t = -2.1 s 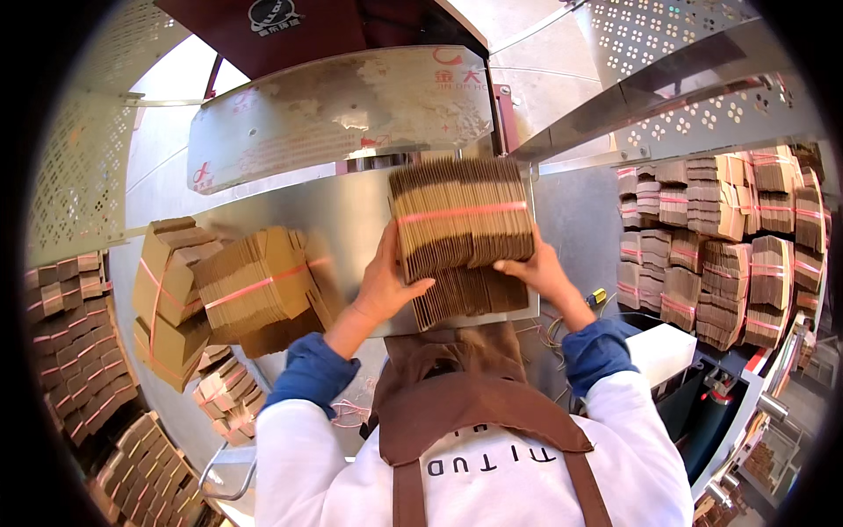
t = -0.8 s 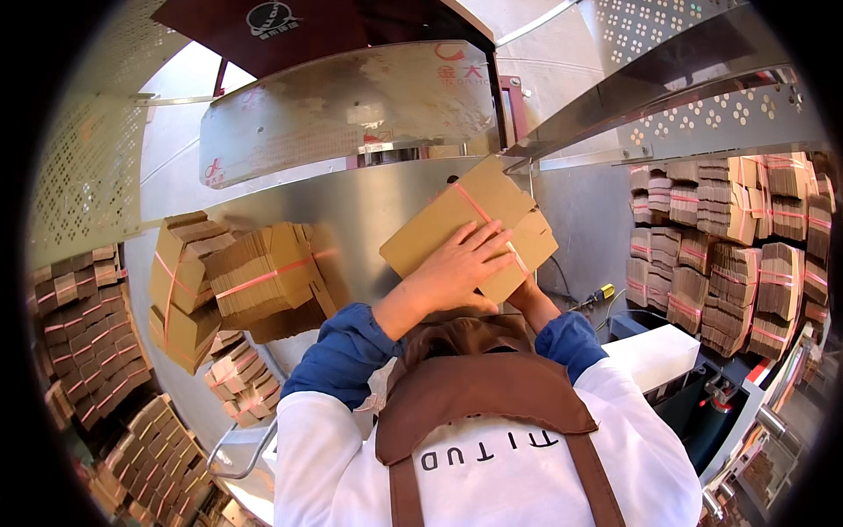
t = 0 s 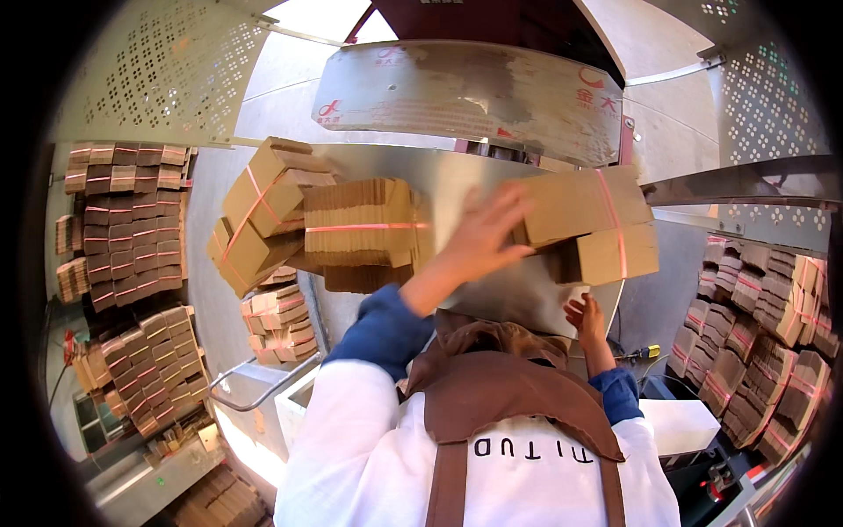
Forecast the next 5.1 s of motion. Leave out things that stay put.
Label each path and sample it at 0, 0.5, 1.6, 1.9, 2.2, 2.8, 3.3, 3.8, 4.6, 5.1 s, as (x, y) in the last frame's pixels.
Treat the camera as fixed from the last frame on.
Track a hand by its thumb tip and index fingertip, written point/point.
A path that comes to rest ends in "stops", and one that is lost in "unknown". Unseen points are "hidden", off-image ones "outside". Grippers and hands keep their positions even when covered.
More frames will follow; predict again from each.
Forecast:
strapped bundle of flat cardboard blanks: (582, 224) (588, 223) (588, 223) (588, 223) (588, 223) (588, 223) (582, 210) (590, 217) (576, 145) (583, 142)
strapped bundle of flat cardboard blanks: (362, 233) (376, 237) (422, 234) (427, 276) (463, 281) (477, 263) (484, 265) (489, 258) (472, 170) (484, 163)
left hand: (525, 253)/(529, 203) (321, 203)/(318, 185) (365, 190)/(370, 180) (377, 248)/(380, 222) (415, 270)/(409, 242) (439, 261)/(423, 240) (436, 262)/(424, 250) (441, 260)/(436, 248) (427, 173)/(421, 163) (443, 161)/(434, 150)
right hand: (589, 293)/(579, 294) (436, 297)/(450, 269) (491, 283)/(487, 282) (508, 297)/(494, 303) (544, 300)/(528, 298) (550, 282)/(541, 278) (616, 231)/(643, 216) (624, 248)/(646, 226) (615, 201)/(618, 202) (625, 214)/(639, 219)

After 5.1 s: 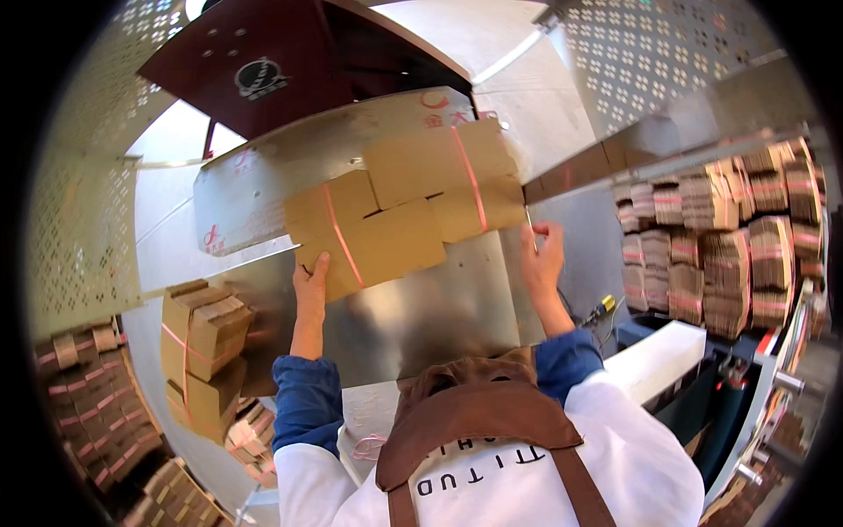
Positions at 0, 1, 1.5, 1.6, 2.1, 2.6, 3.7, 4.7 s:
strapped bundle of flat cardboard blanks: (445, 175) (451, 168) (454, 168) (456, 165) (452, 161) (450, 164) (462, 182) (419, 197)
strapped bundle of flat cardboard blanks: (362, 237) (364, 221) (360, 221) (362, 219) (363, 210) (358, 212) (360, 232) (428, 322)
left hand: (324, 254)/(314, 244) (305, 232)/(316, 230) (309, 226)/(318, 226) (311, 226)/(320, 227) (314, 218)/(322, 220) (306, 219)/(316, 221) (376, 142)/(383, 158) (380, 275)/(404, 274)
right hand: (512, 224)/(529, 220) (450, 230)/(430, 210) (447, 236)/(429, 211) (448, 236)/(430, 211) (447, 227)/(431, 203) (441, 226)/(426, 201) (447, 244)/(437, 217) (511, 264)/(484, 259)

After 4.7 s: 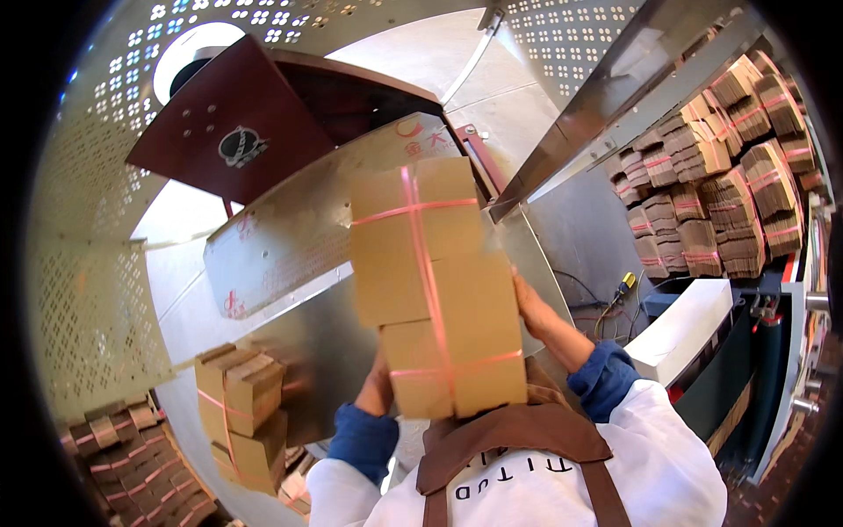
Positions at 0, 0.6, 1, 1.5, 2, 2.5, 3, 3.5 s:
strapped bundle of flat cardboard blanks: (415, 224) (437, 208) (451, 198) (457, 206) (457, 206) (457, 206) (454, 203) (464, 207)
strapped bundle of flat cardboard blanks: (450, 340) (485, 293) (500, 278) (513, 286) (513, 286) (513, 286) (510, 280) (522, 289)
cross-strapped double bundle of cardboard blanks: (241, 415) (241, 415) (241, 415) (254, 411) (275, 393) (364, 296) (375, 285) (387, 294)
left hand: (395, 305)/(419, 300) (426, 275)/(423, 269) (443, 267)/(436, 256) (218, 428)/(197, 411) (237, 413)/(246, 407) (321, 326)/(331, 320) (312, 302)/(318, 304) (332, 283)/(336, 278)
right hand: (514, 265)/(490, 267) (518, 263)/(519, 237) (539, 242)/(553, 216) (337, 428)/(342, 412) (300, 451)/(302, 425) (412, 333)/(420, 313) (542, 219)/(547, 207) (534, 235)/(530, 238)

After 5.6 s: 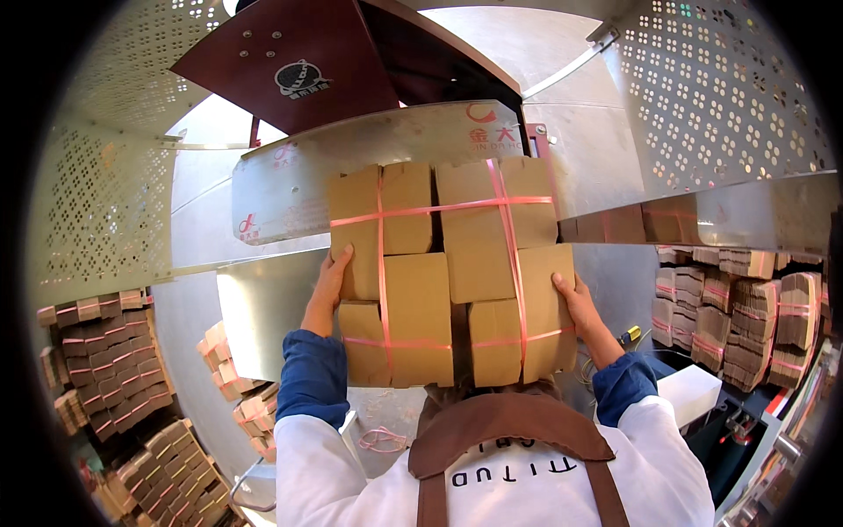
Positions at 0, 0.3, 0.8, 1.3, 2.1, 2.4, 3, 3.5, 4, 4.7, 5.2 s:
strapped bundle of flat cardboard blanks: (495, 221) (494, 222) (493, 215) (324, 321) (354, 343) (399, 317) (409, 310) (401, 311) (400, 318) (413, 314) (427, 303)
strapped bundle of flat cardboard blanks: (523, 320) (519, 325) (530, 312) (383, 228) (326, 251) (366, 219) (376, 213) (372, 216) (375, 221) (391, 215) (394, 212)
cross-strapped double bundle of cardboard blanks: (390, 274) (386, 276) (389, 285) (389, 396) (454, 301) (505, 273) (507, 266) (504, 264) (505, 263) (505, 259) (498, 261)
left hand: (350, 247)/(351, 242) (348, 247)/(351, 245) (347, 263)/(352, 257) (426, 446)/(439, 432) (299, 317)/(308, 307) (340, 289)/(342, 281) (340, 243)/(348, 240) (336, 241)/(348, 241) (342, 240)/(348, 244) (352, 236)/(354, 236) (358, 234)/(358, 230)
right hand: (557, 274)/(556, 267) (554, 277)/(553, 270) (554, 268)/(552, 265) (311, 273)/(296, 224) (492, 307)/(519, 280) (536, 272)/(558, 250) (543, 261)/(561, 252) (520, 264)/(533, 236) (490, 264)/(496, 227) (497, 257)/(502, 221) (500, 250)/(502, 220)

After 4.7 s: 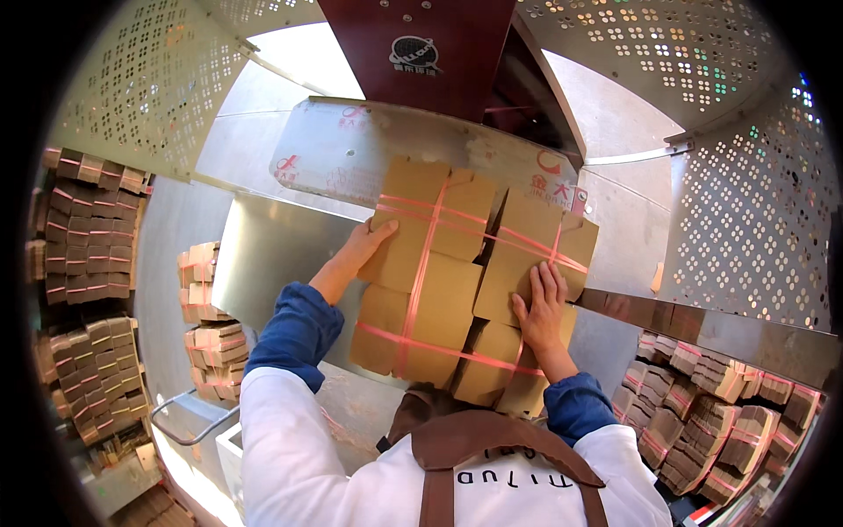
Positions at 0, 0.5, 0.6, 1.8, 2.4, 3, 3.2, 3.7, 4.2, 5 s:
strapped bundle of flat cardboard blanks: (415, 319) (414, 324) (415, 325) (414, 318) (421, 347) (247, 398) (222, 399) (214, 382) (204, 392) (203, 387)
strapped bundle of flat cardboard blanks: (432, 220) (407, 237) (407, 237) (430, 221) (382, 259) (184, 347) (173, 360) (183, 368) (177, 385) (181, 395)
cross-strapped double bundle of cardboard blanks: (524, 303) (513, 305) (512, 306) (524, 301) (510, 298) (260, 326) (221, 324) (196, 321) (193, 347) (189, 344)
left hand: (395, 224)/(392, 225) (401, 225)/(396, 220) (401, 224)/(396, 219) (360, 227)/(371, 229) (349, 292)/(365, 283) (226, 379)/(234, 361) (205, 394)/(212, 377) (204, 406)/(213, 397) (206, 404)/(218, 412) (218, 415)/(218, 414)
right hand: (517, 298)/(535, 269) (522, 293)/(535, 268) (522, 292)/(536, 267) (576, 330)/(571, 324) unknown

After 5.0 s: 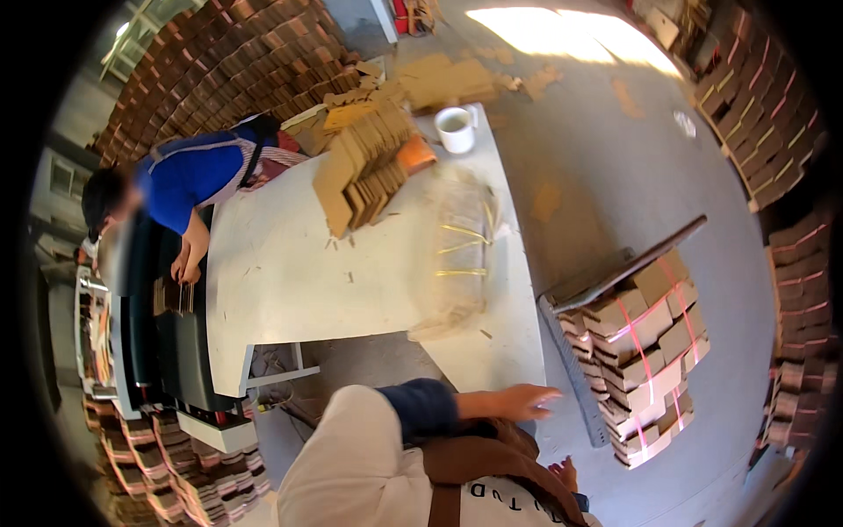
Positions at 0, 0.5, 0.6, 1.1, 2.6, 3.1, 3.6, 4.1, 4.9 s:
loose stack of folded cardboard blanks: (362, 169) (362, 169) (362, 169) (362, 169) (364, 171) (341, 177) (323, 201) (323, 252) (340, 248)
left hand: (546, 414)/(558, 393) (382, 387)/(380, 380) (377, 397)/(376, 391) (355, 356)/(353, 347) (307, 326)/(287, 311) (316, 204)/(305, 193) (319, 207)/(309, 187) (321, 265)/(318, 238) (342, 274)/(324, 233)
right hand: (571, 453)/(564, 456) (559, 354)/(558, 352) (537, 356)/(536, 353) (478, 361)/(480, 357) (411, 147)/(431, 131) (353, 144)/(371, 144) (329, 188)/(349, 180) (331, 242)/(357, 235) (355, 233)/(367, 237)

